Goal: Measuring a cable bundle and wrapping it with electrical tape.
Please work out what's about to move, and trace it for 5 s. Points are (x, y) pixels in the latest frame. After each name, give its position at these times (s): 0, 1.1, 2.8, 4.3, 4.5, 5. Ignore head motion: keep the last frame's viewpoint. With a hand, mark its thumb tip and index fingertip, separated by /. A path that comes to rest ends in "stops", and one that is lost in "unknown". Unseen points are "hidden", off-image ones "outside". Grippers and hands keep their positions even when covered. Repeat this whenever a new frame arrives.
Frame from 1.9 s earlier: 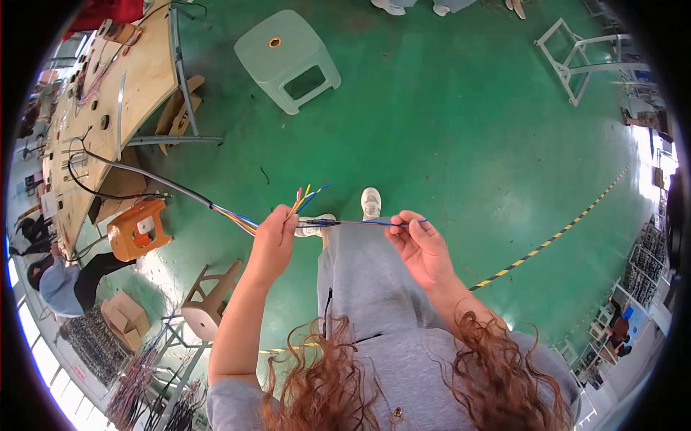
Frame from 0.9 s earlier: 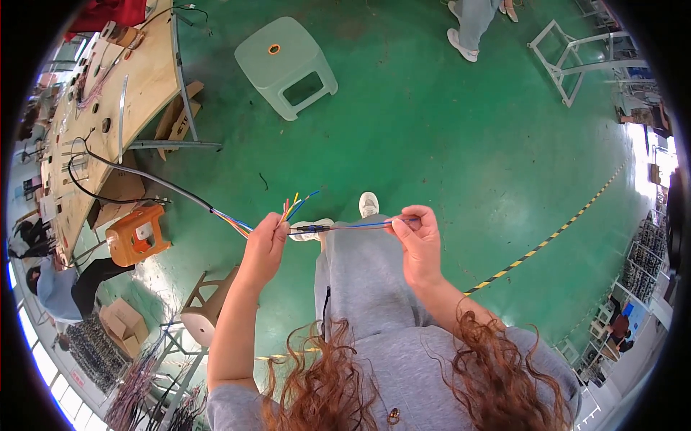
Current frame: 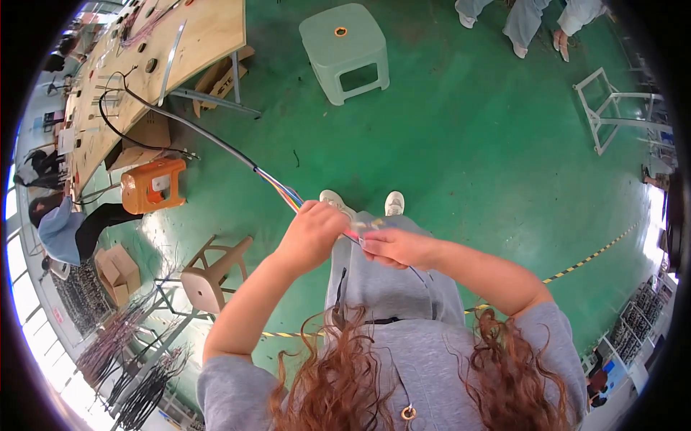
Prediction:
black-sleeved cable bundle with colored wires: (240, 155) (232, 200) (229, 209) (239, 204) stops
left hand: (340, 230)/(342, 224) (318, 278)/(318, 277) (302, 287)/(304, 280) (319, 279)/(322, 273) (315, 276)/(315, 271) (317, 276)/(320, 267)
right hand: (363, 246)/(369, 259) (335, 279)/(346, 293) (316, 297)/(321, 300) (323, 286)/(326, 295) stops

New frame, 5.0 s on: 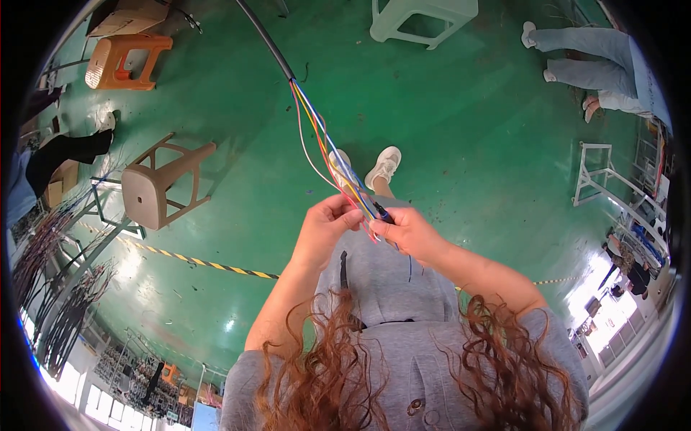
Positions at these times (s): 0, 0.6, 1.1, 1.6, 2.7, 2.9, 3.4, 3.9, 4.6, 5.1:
black-sleeved cable bundle with colored wires: (287, 70) (283, 70) (282, 69) (283, 68) (259, 88) (235, 111) (216, 106) (166, 128) (181, 139) (186, 143)
left hand: (359, 210)/(363, 200) (368, 215)/(373, 216) (369, 217)/(374, 218) (370, 217)/(374, 218) (335, 228)/(348, 241) (309, 243)/(323, 251) (288, 261)/(299, 271) (244, 256)/(258, 268) (251, 277)/(268, 269) (244, 282)/(265, 265)
right hand: (370, 224)/(371, 237) (383, 218)/(369, 242) (386, 217)/(369, 255) (378, 232)/(372, 257) (322, 227)/(322, 234) (281, 216)/(291, 237) (218, 140)/(237, 150) (178, 129)/(193, 135) (195, 135)/(214, 142) (200, 133)/(221, 141)

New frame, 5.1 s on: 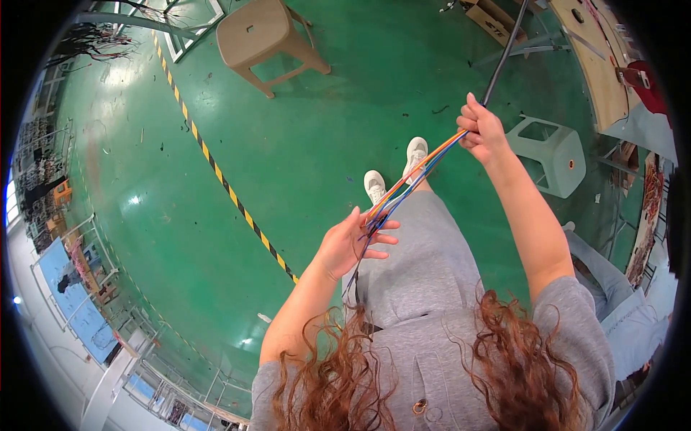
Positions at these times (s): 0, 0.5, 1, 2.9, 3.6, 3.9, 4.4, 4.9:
left hand: (356, 206)/(388, 213) (359, 209)/(384, 213) (364, 217)/(373, 222) (333, 247)/(340, 250) (332, 268)/(340, 264) (324, 277)/(330, 272) (332, 267)/(338, 260) (457, 150)/(454, 141)

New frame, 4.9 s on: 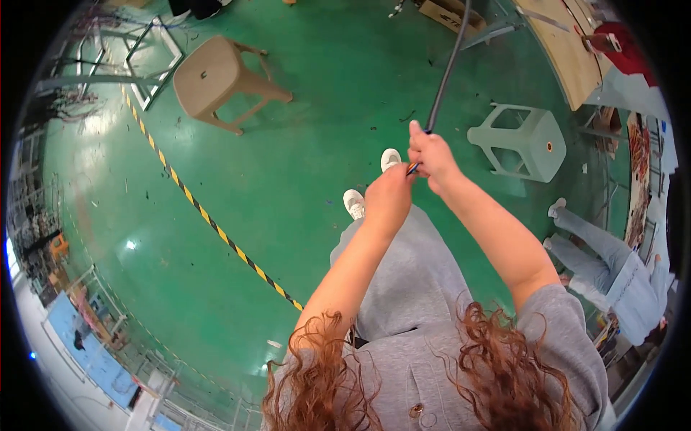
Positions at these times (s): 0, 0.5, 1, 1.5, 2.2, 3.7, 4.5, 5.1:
black-sleeved cable bundle with colored wires: (432, 119) (428, 122) (432, 124) (431, 125) (430, 126) (432, 133) stops
left hand: (412, 178)/(409, 167) (408, 177)/(413, 189) (417, 178)/(422, 192) (416, 184)/(420, 197) (411, 178)/(418, 190) (418, 176)/(423, 189) stops
right hand: (412, 121)/(425, 150) (421, 146)/(412, 160) (422, 174)/(419, 177) (423, 178)/(419, 180) (423, 175)/(421, 181) (409, 239)/(410, 246) (416, 233)/(410, 242) (414, 235)/(409, 244)

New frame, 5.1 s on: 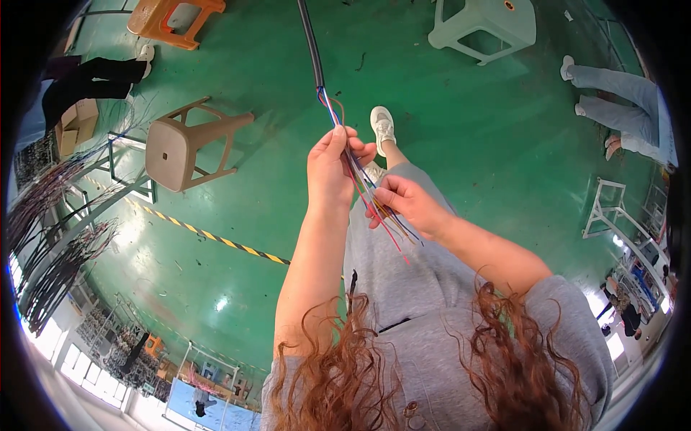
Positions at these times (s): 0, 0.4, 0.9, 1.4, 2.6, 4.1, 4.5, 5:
black-sleeved cable bundle with colored wires: (320, 79) (313, 79) (317, 77) (313, 77) (308, 80) (329, 17) (329, 8) outside
left hand: (337, 127)/(352, 133) (332, 127)/(346, 134) (333, 125)/(349, 132) (327, 127)/(341, 132) (323, 131)/(335, 138) (343, 138)/(360, 150) (353, 134)/(360, 139) (356, 154)/(362, 156)
right hand: (375, 191)/(379, 202) (338, 108)/(337, 108) (314, 104)/(322, 106) (332, 103)/(342, 115) (366, 208)/(375, 213) (328, 88)/(322, 101) (331, 75)/(329, 95) (337, 106)/(344, 129)

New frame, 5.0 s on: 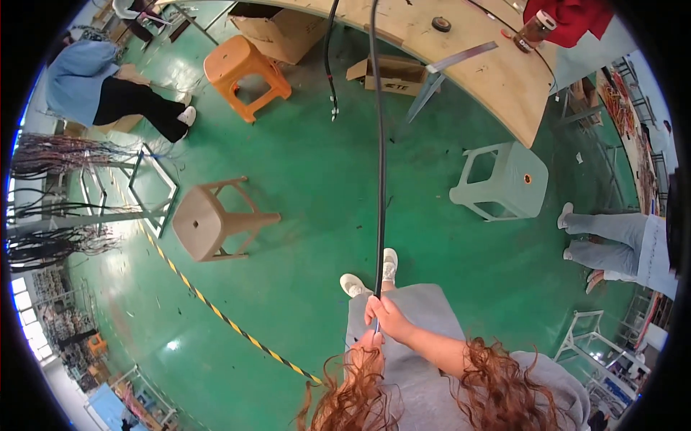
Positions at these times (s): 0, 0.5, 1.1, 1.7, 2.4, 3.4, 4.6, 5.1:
black-sleeved cable bundle with colored wires: (381, 178) (365, 182) (344, 230) (333, 249) (335, 244) (327, 204) (346, 111) (352, 91)
left hand: (374, 334)/(376, 333) (352, 328)/(354, 333) (332, 327)/(337, 335) (307, 338)/(312, 353) (317, 333)/(325, 347) (305, 330)/(308, 322) (307, 211)/(309, 219) (298, 201)/(301, 210)
right hand: (371, 296)/(370, 311) (354, 280)/(349, 298) (336, 278)/(331, 297) (313, 336)/(301, 321) (320, 332)/(310, 323) (303, 319)/(299, 319) outside unknown

